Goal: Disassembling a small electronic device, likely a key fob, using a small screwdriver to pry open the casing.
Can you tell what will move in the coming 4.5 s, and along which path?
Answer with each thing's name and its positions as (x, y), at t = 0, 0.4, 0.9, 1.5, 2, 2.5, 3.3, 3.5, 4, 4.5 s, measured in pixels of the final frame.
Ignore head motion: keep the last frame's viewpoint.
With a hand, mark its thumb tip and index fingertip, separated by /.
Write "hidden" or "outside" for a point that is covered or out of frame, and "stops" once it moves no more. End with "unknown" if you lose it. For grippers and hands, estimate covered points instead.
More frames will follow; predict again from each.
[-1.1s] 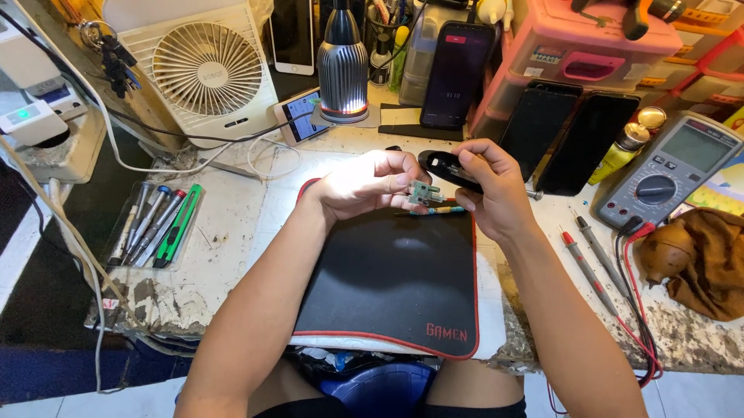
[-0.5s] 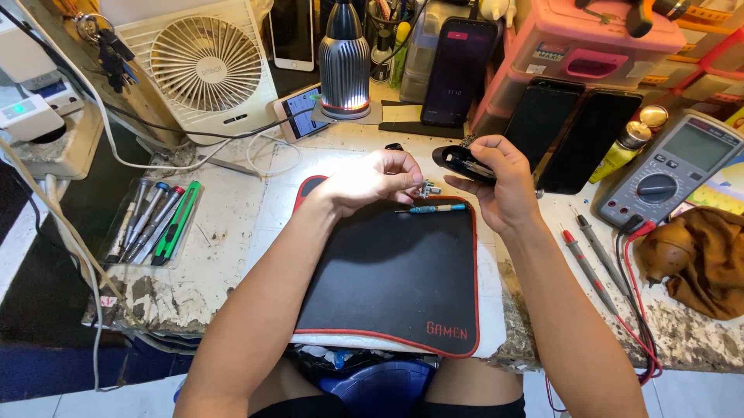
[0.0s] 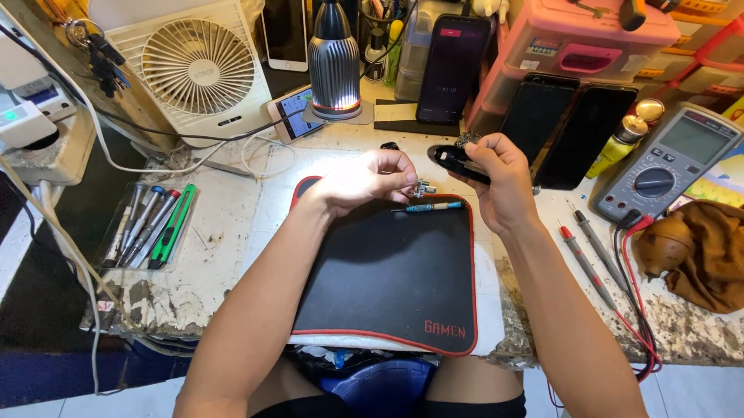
small green circuit board: (422, 188) (423, 187) (425, 180) (426, 199) (426, 198) (408, 192) (408, 170) (410, 169) (405, 155) (409, 163)
black oval plastic casing: (458, 163) (459, 165) (460, 164) (458, 178) (459, 179) (456, 175) (448, 172) stops
left hand: (420, 176)/(417, 181) (421, 174)/(419, 180) (416, 169)/(418, 174) (412, 183)/(420, 188) (409, 179)/(417, 186) (389, 176)/(405, 178) (384, 155)/(400, 158) (390, 154)/(405, 156) (383, 144)/(397, 146) (388, 151)/(402, 152)
right hand: (471, 147)/(478, 155) (473, 147)/(485, 159) (473, 146)/(481, 156) (468, 161)/(470, 165) (469, 161)/(470, 165) (463, 157)/(468, 162) (457, 155)/(455, 157) (458, 156)/(456, 159) (447, 179)/(444, 151) (436, 175)/(444, 153)

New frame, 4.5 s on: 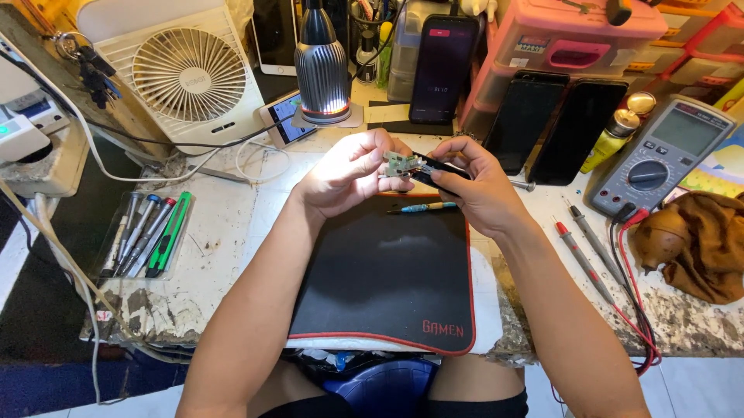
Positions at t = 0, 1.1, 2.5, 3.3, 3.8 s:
small green circuit board: (401, 164) (397, 158) (401, 159) (399, 148) (404, 152)
black oval plastic casing: (438, 172) (419, 186) (415, 191) (426, 179) (424, 187)
left hand: (379, 152)/(394, 152) (374, 147)/(384, 152) (381, 147)/(390, 154) (380, 141)/(385, 141) (390, 137)/(395, 146)
right hand: (430, 175)/(436, 152) (429, 191)/(426, 156) (426, 196)/(422, 162) (441, 185)/(437, 156) (439, 178)/(434, 162)

